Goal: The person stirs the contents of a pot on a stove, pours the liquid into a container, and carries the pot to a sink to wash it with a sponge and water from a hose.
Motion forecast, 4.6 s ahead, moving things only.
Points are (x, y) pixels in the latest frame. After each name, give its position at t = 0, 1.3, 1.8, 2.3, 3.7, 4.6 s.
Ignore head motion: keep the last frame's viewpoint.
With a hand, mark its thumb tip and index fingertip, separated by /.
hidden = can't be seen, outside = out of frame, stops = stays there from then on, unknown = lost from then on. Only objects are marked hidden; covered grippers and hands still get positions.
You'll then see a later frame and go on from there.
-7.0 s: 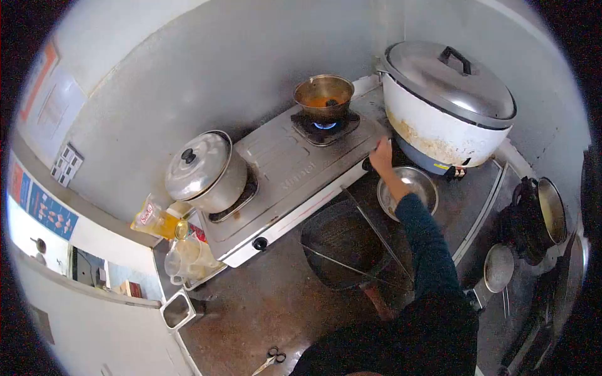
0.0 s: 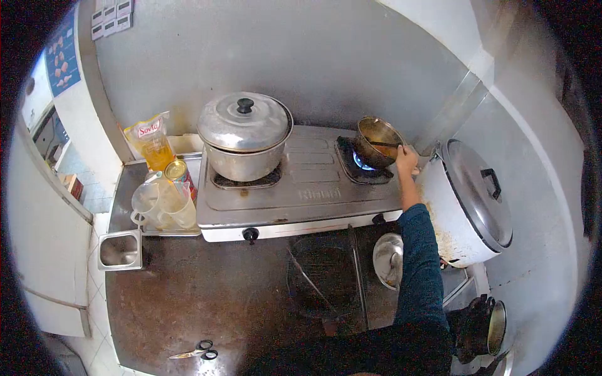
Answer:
long-handled dark ladle: (384, 145) (392, 175) (399, 181) (292, 276) (386, 264) (429, 199)
rectangular steel container: (120, 251) (120, 251) (120, 251) (120, 251) (258, 310) (257, 309)
right hand: (399, 146)/(401, 145) (393, 201)/(392, 199) (398, 225)/(395, 217) (346, 304)/(339, 301) (397, 317)/(393, 309) (432, 235)/(426, 228)

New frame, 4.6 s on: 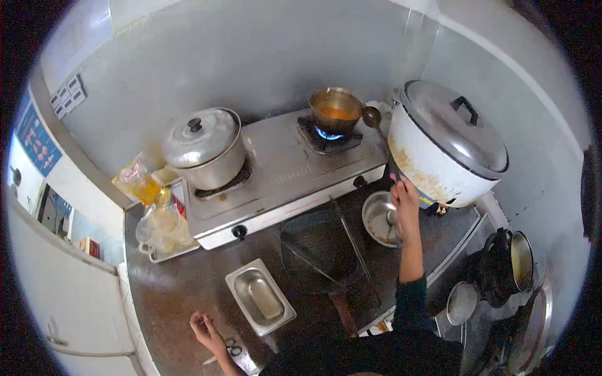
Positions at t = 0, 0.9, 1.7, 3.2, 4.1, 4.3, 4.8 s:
long-handled dark ladle: (385, 146) (340, 113) (340, 112) (345, 111) (349, 92) (357, 75) (355, 81)
left hand: (205, 318)/(198, 314) (211, 312)/(210, 309) (213, 314)/(211, 309) (220, 313)/(219, 308) (215, 314)/(215, 312) stops
right hand: (399, 180)/(392, 176) (351, 108)/(351, 108) (349, 106)/(350, 106) (352, 103)/(353, 103) (366, 93)/(369, 96) (376, 79)/(379, 81) (376, 84)/(377, 83)

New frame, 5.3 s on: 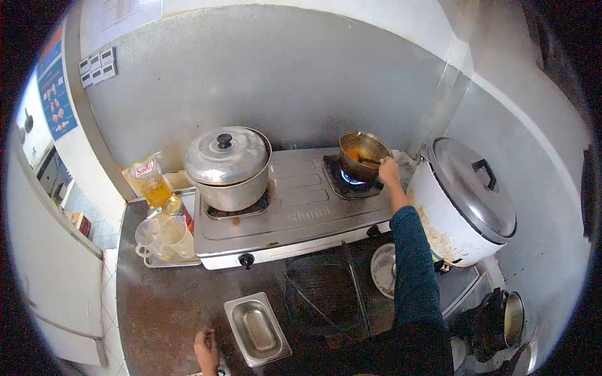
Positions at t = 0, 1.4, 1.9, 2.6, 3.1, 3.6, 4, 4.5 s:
right hand: (382, 160)/(383, 162) (382, 158)/(384, 158) (390, 156)/(391, 155) (388, 153)/(389, 152) (381, 151)/(383, 153) (380, 157)/(380, 156) (388, 154)/(388, 154) (380, 150)/(379, 150)

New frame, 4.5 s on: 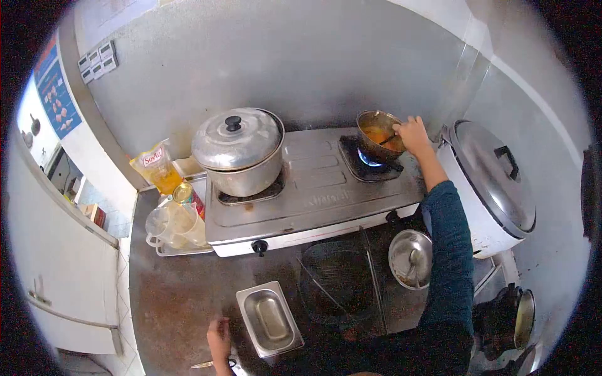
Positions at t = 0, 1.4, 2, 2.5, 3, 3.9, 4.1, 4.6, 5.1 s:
long-handled dark ladle: (388, 139) (409, 148) (446, 69) (390, 176) (317, 275) (269, 332) (269, 332) (270, 343) (263, 362)
left hand: (228, 325)/(226, 322) (212, 353)/(209, 349) (205, 364)/(202, 360) (207, 364)/(205, 361) (209, 362)/(207, 359) (236, 354)/(229, 342) (261, 363)/(261, 345) (268, 359)/(270, 347) outside
right hand: (400, 131)/(399, 130) (433, 167)/(430, 167) (469, 99)/(467, 94) (415, 182)/(416, 180) (363, 297)/(353, 295) outside outside outside outside

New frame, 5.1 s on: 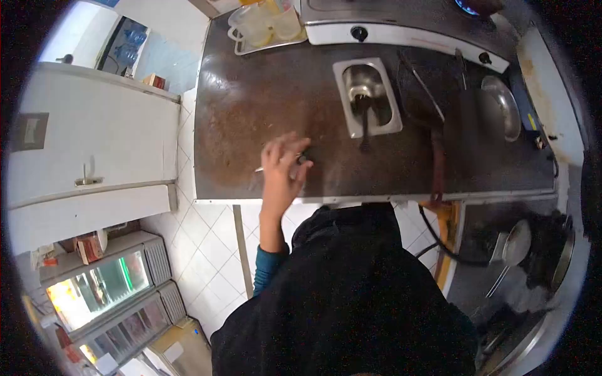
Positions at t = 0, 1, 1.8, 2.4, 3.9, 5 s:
left hand: (305, 164)/(306, 144) (336, 265)/(339, 259) (346, 274)/(348, 269) (340, 352)/(341, 350) outside outside
right hand: (393, 236)/(385, 227) (301, 342)/(314, 336) (267, 357)/(290, 364) outside outside outside

